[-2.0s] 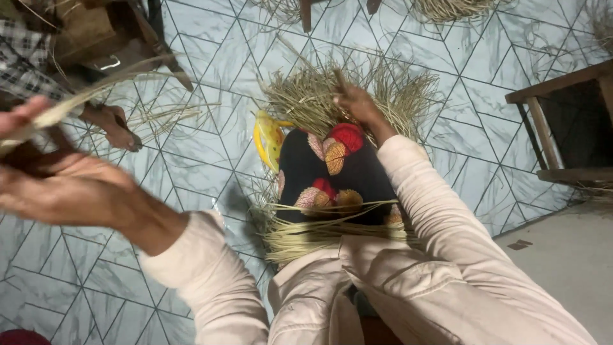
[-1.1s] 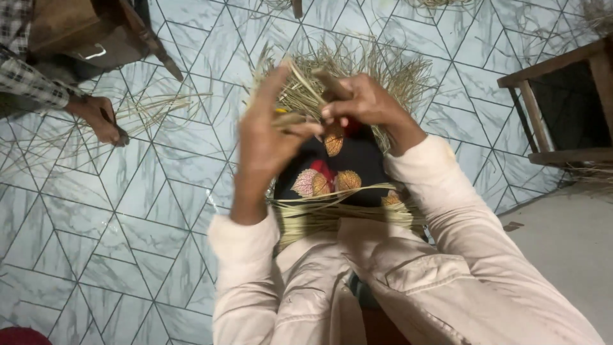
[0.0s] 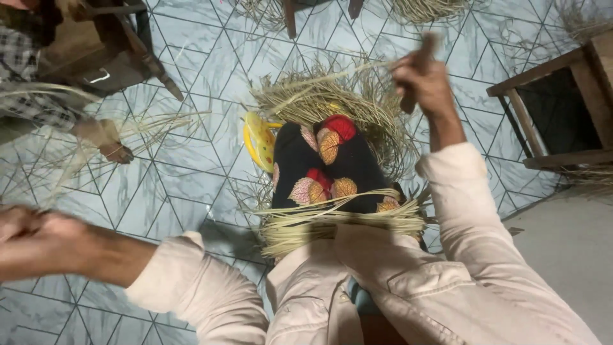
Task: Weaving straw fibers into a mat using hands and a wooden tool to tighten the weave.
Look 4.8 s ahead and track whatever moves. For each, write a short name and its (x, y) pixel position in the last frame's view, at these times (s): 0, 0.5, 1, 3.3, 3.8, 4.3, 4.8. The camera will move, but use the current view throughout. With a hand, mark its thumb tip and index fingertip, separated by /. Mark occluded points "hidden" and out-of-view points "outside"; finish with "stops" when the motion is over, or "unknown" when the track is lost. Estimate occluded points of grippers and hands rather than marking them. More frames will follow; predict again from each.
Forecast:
flat wooden stick: (418, 73) (435, 107) (443, 110) (350, 160) (365, 90) (374, 148) (379, 144)
small bunch of pale straw strips: (57, 187) (350, 119) (395, 126) (347, 146) (352, 153) (343, 140) (332, 117)
left hand: outside/(10, 226) (340, 112)/(336, 108) (369, 142)/(373, 146) (325, 161)/(332, 162) (338, 176)/(344, 187) (329, 134)/(325, 129) (340, 137)/(341, 138)
right hand: (397, 65)/(400, 69) (410, 122)/(428, 90) (410, 106)/(416, 117) (325, 167)/(329, 153) (369, 80)/(380, 95) (359, 159)/(365, 164) (356, 146)/(358, 153)

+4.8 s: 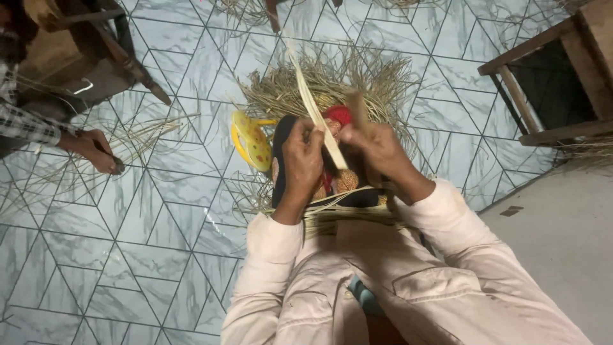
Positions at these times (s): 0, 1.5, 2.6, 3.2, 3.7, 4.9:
flat wooden stick: (364, 134) (379, 117) (373, 115) (369, 112) (366, 115) (396, 100)
small bunch of pale straw strips: (314, 110) (327, 121) (341, 114) (346, 116) (342, 110) (348, 125)
left hand: (324, 130)/(325, 131) (335, 139)/(333, 134) (336, 139)/(330, 132) (341, 141)/(336, 132) (346, 122)/(342, 117) (339, 111)/(335, 109)
right hand: (341, 138)/(344, 145) (359, 131)/(349, 137) (361, 121)/(335, 117) (353, 118)/(349, 121) (342, 132)/(344, 126) (367, 100)/(365, 105)

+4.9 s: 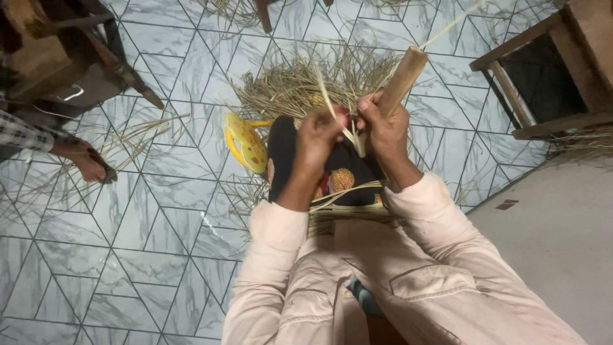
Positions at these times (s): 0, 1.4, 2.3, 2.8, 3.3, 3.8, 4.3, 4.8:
flat wooden stick: (391, 99) (378, 116) (371, 127) (364, 130) (347, 135) (350, 96) (337, 133) (352, 95)
small bunch of pale straw strips: (343, 125) (341, 120) (333, 121) (341, 141) (369, 115) (337, 141) (353, 124) (343, 143)
left hand: (334, 111)/(329, 109) (339, 143)/(335, 137) (338, 142)/(331, 136) (340, 147)/(342, 137) (337, 156)/(333, 165) (330, 177)/(331, 198) (337, 164)/(342, 180) (337, 173)/(339, 194)
right hand: (361, 100)/(359, 104) (365, 112)/(346, 104) (360, 129)/(339, 111) (353, 129)/(326, 117) (335, 139)/(345, 142) (339, 107)/(358, 115) (327, 143)/(331, 143) (324, 103)/(348, 101)

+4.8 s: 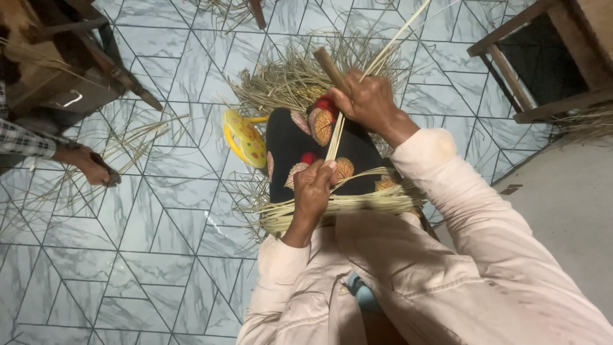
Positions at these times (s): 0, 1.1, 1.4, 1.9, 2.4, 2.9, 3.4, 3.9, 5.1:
flat wooden stick: (343, 84) (380, 106) (390, 128) (350, 130) (345, 132) (331, 136) (336, 90) (312, 106) (330, 87)
small bunch of pale straw strips: (337, 132) (325, 131) (324, 130) (322, 127) (332, 125) (355, 121) (325, 136) (311, 143) (320, 139)
left hand: (333, 163)/(336, 184) (328, 159)/(325, 150) (327, 158)/(323, 150) (328, 155)/(320, 149) (329, 152)/(317, 147) (328, 149)/(320, 143) (318, 165)/(319, 180) (318, 181)/(287, 146) (306, 174)/(314, 181)
right hand: (316, 93)/(340, 90) (362, 107)/(356, 105) (381, 135)/(366, 125) (336, 138)/(323, 132) (336, 136)/(316, 140) (324, 142)/(336, 141) (322, 102)/(341, 100) (310, 117)/(326, 112) (324, 92)/(329, 86)

